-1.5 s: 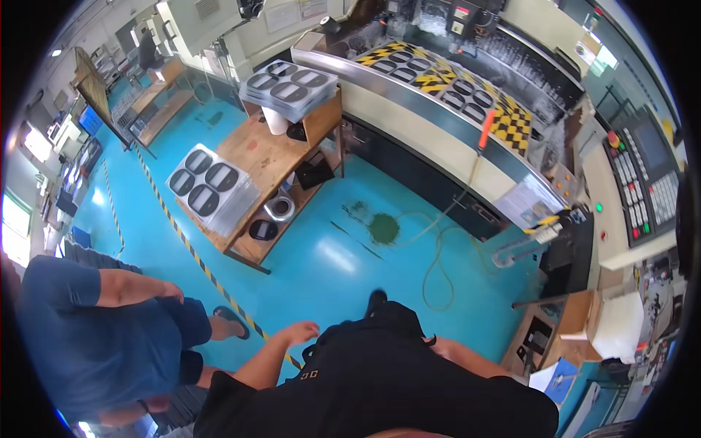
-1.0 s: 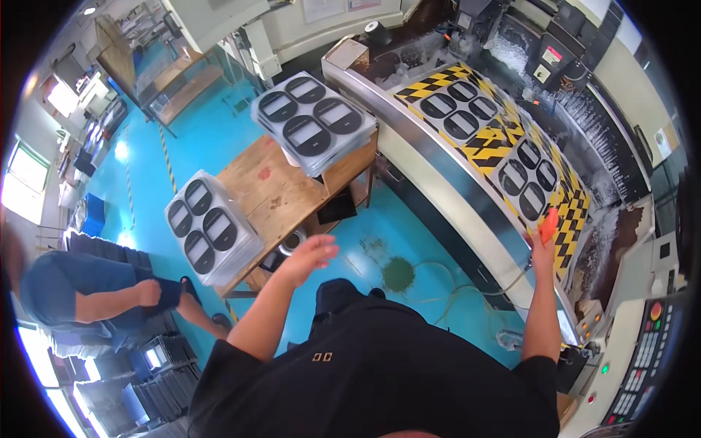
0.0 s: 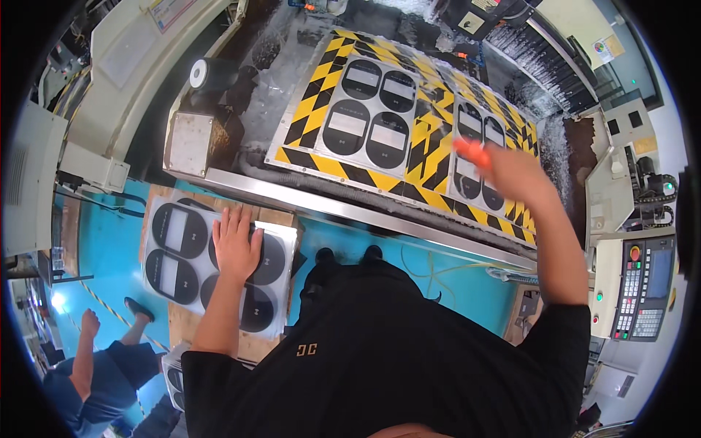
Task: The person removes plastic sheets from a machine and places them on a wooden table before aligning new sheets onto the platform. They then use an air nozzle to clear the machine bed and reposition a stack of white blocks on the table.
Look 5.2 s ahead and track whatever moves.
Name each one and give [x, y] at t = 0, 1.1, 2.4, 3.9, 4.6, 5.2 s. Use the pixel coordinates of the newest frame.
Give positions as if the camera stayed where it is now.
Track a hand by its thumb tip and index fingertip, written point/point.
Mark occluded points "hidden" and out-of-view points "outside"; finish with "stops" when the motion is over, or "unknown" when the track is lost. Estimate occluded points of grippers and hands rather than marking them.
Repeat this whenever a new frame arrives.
orange air blow gun: [473, 153] [547, 156] [516, 210] [546, 262] [549, 261] [551, 274]
left hand: [258, 230]/[248, 209] [255, 230]/[248, 213] [257, 202]/[253, 190] [459, 143]/[465, 139] [480, 132]/[477, 130] [610, 90]/[606, 90]
right hand: [483, 173]/[494, 159] [568, 172]/[572, 155] [498, 220]/[507, 220] [525, 279]/[528, 286] [529, 278]/[531, 288] [530, 288]/[530, 298]

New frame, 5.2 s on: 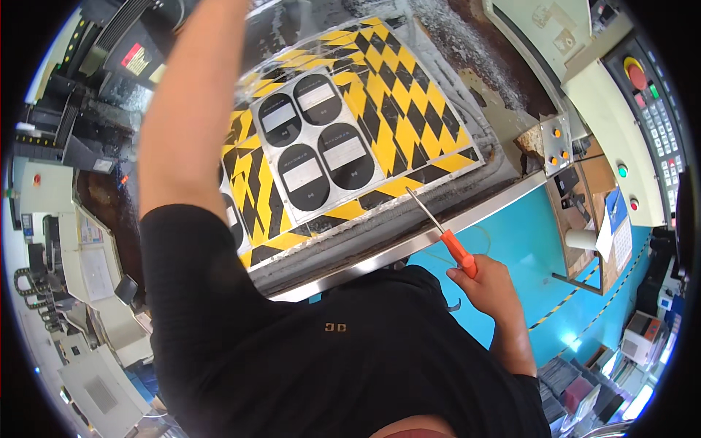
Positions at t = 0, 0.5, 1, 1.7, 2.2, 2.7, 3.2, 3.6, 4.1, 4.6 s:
orange air blow gun: [458, 252] [475, 241] [465, 241] [451, 240] [363, 255] [355, 266] [392, 254] [486, 235] [481, 251] [258, 229]
left hand: outside outside [356, 144]/[361, 135] [50, 172]/[55, 169] [205, 199]/[201, 183] [232, 183]/[227, 183] [93, 135]/[93, 139] [392, 16]/[387, 12] [348, 117]/[348, 112] [207, 254]/[206, 251]
right hand: [451, 273]/[470, 276] [469, 260]/[483, 261] unknown

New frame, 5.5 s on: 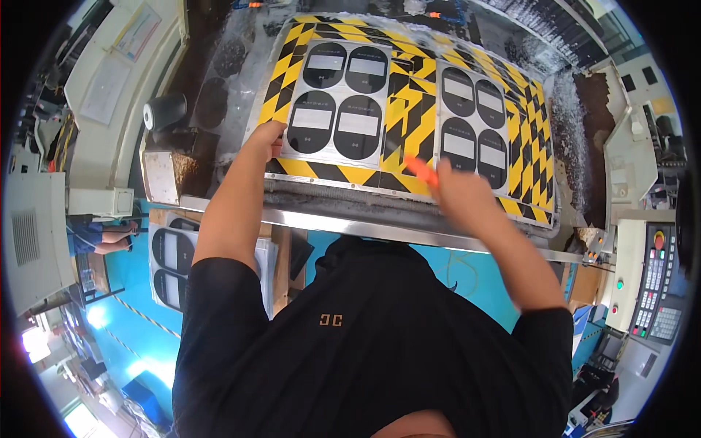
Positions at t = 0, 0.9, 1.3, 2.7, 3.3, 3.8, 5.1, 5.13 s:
orange air blow gun: [422, 171] [508, 203] [520, 186] [510, 181] [553, 212] [523, 206] [536, 198] [528, 196]
clear plastic sheet with four black ovals: [340, 96] [372, 50] [476, 51] [534, 89] [453, 119] [460, 120] [407, 165] [370, 189]
clear plastic sheet with four black ovals: [474, 125] [474, 125] [474, 125] [474, 125] [474, 125] [470, 125] [411, 177] [374, 212]
left hand: [284, 124]/[285, 131] [279, 63]/[290, 55] [402, 52]/[401, 41] [511, 88]/[510, 85] [428, 156]/[413, 142] [440, 157]/[427, 143] [385, 251]/[369, 228] [347, 288]/[331, 262]
right hand: [430, 181]/[442, 172] [512, 222]/[518, 223] [514, 203]/[518, 203] [513, 200]/[513, 197] [543, 238]/[548, 236] [528, 223]/[531, 219] [527, 215]/[530, 207] [521, 213]/[524, 206]

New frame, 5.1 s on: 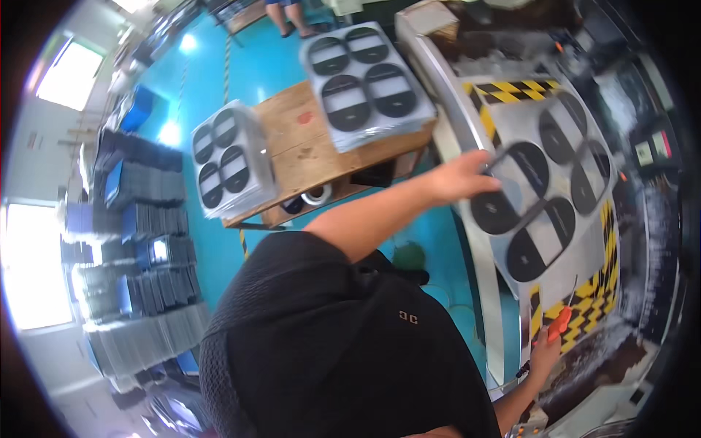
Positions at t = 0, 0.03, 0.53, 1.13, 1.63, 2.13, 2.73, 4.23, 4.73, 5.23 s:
orange air blow gun: [560, 323] [560, 312] [451, 229] [368, 270] [420, 217] [537, 204] [548, 178] [561, 241] [571, 274] [547, 207]
clear plastic sheet with four black ovals: [544, 181] [519, 161] [220, 155] [219, 157] [219, 157] [219, 157] hidden hidden hidden hidden
clear plastic sheet with four black ovals: [544, 183] [514, 162] [195, 156] hidden hidden hidden hidden hidden hidden hidden
left hand: [498, 187]/[498, 172] [459, 169]/[463, 153] [196, 195]/[197, 188] [293, 125]/[297, 111] [373, 106]/[381, 95] unknown
right hand: [545, 326]/[548, 327] [546, 317]/[549, 318] [436, 242]/[447, 241] [351, 283]/[377, 274] [414, 229]/[443, 231] [527, 212]/[534, 228] [543, 188]/[553, 199] [558, 243]/[561, 252] [563, 275]/[566, 288] [542, 212]/[543, 225]

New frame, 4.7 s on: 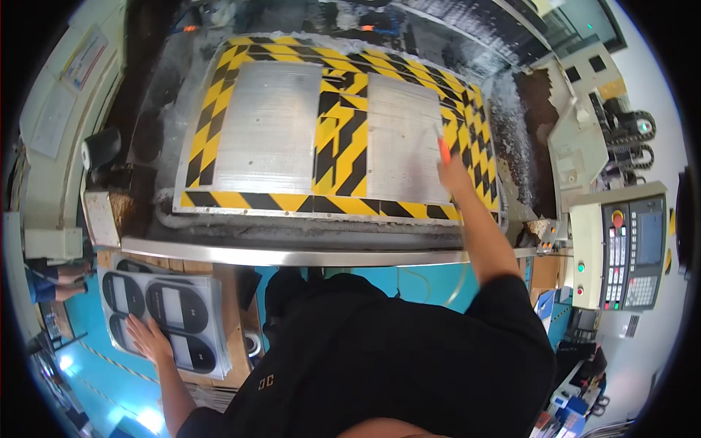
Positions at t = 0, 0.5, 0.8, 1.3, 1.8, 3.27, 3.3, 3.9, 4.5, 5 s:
orange air blow gun: [444, 150] [364, 169] [325, 116] [284, 97] [335, 234] [467, 181] [458, 194] [348, 137] [431, 214] [327, 393]
right hand: [439, 162]/[452, 161] [368, 180]/[381, 180] [326, 131]/[336, 135] [286, 115]/[302, 118] [351, 245]/[365, 235] [455, 193]/[465, 199] [450, 205]/[462, 209] [346, 155]/[354, 157] [444, 207]/[456, 208] [377, 357]/[386, 330]

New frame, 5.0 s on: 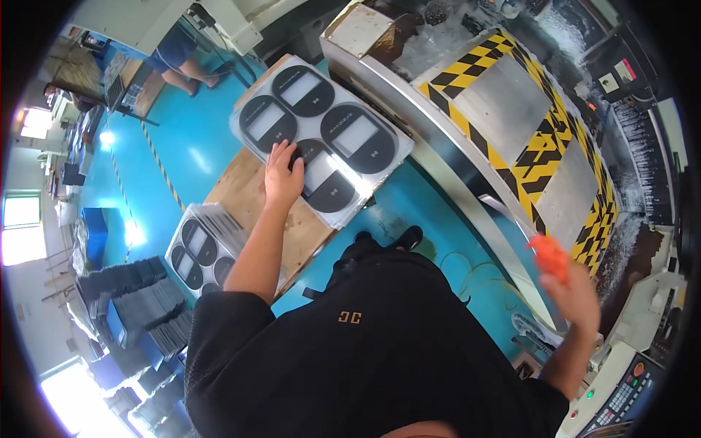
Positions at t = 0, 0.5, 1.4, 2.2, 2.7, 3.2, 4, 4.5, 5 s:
orange air blow gun: [551, 257] [584, 328] hidden [576, 327] stops
clear plastic sheet with four black ovals: [318, 135] [323, 130] [319, 128] [420, 106] [544, 146] [521, 137] [517, 94] [515, 101] [509, 102]
clear plastic sheet with four black ovals: hidden hidden [320, 129] [436, 100] [584, 205] [567, 200] [576, 177] stops
left hand: [298, 161]/[292, 144] [325, 201]/[323, 208] [331, 192]/[332, 203] [353, 200]/[352, 189] [474, 134]/[478, 134] [486, 145]/[491, 143] [478, 104]/[473, 102] [449, 93]/[472, 85] [449, 97]/[474, 89]
right hand: [537, 284]/[540, 274] [578, 320]/[581, 315] [406, 128]/[424, 129] [499, 219]/[496, 176] [581, 259]/[583, 247] [578, 241]/[579, 240] [545, 162]/[543, 152] [527, 152]/[527, 150] [522, 151]/[522, 153]

